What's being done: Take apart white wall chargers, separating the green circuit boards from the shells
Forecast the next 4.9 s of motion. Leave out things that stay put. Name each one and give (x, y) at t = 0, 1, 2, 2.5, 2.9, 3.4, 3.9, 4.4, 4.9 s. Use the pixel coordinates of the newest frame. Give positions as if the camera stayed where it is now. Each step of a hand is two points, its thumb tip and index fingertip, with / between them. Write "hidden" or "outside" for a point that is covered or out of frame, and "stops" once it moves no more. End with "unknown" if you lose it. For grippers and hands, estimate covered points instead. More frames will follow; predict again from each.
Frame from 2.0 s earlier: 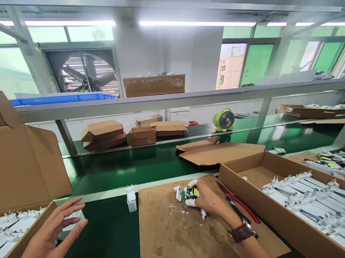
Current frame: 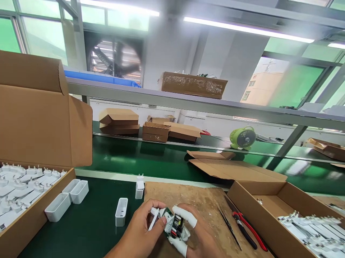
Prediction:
green circuit board with white plug: (164, 217) (159, 232) (150, 214) (145, 220) (149, 233) (150, 236) (150, 238) (144, 234) (142, 225)
green circuit board with white plug: (178, 226) (174, 245) (184, 241) (197, 212) stops
left hand: (165, 217)/(166, 210) (159, 230)/(166, 222) (153, 209)/(147, 203) (152, 217)/(144, 209) (147, 218)/(144, 223) unknown
right hand: (176, 233)/(173, 210) (182, 243)/(171, 237) (185, 236)/(182, 219) (184, 209)/(185, 198) (139, 239)/(142, 225) (171, 232)/(172, 209) (172, 234)/(172, 217) (151, 255)/(149, 232) (161, 231)/(147, 210)

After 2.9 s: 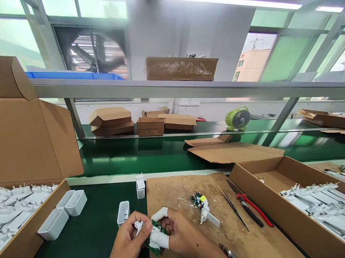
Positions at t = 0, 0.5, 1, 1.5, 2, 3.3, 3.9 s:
white charger shell: (123, 214) (123, 214) (123, 214) (126, 219) (127, 220) (130, 218) (129, 217)
green circuit board with white plug: (154, 235) (155, 238) (155, 241) (149, 237) (145, 229) hidden (135, 212)
right hand: (144, 244)/(147, 227) (177, 228)/(176, 203) (179, 230)/(176, 212) (160, 255)/(156, 231) (167, 229)/(150, 209) unknown

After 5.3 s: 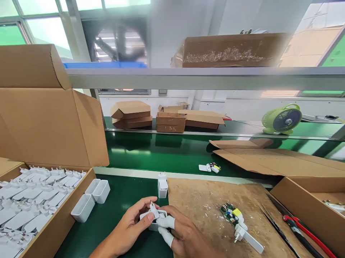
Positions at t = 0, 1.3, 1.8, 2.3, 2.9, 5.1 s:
white charger shell: (153, 221) (159, 228) (163, 230) (161, 226) (166, 228) (161, 198)
green circuit board with white plug: (154, 213) (153, 216) (156, 221) (160, 225) (164, 218) (160, 187)
left hand: (153, 212)/(159, 199) (151, 207)/(149, 208) (168, 242)/(158, 203) (159, 232)/(168, 210) (165, 211)/(159, 215) (98, 198)/(104, 190)
right hand: (166, 230)/(151, 220) (166, 235)/(157, 227) (167, 220)/(158, 221) (177, 236)/(164, 227) (171, 241)/(164, 210) unknown

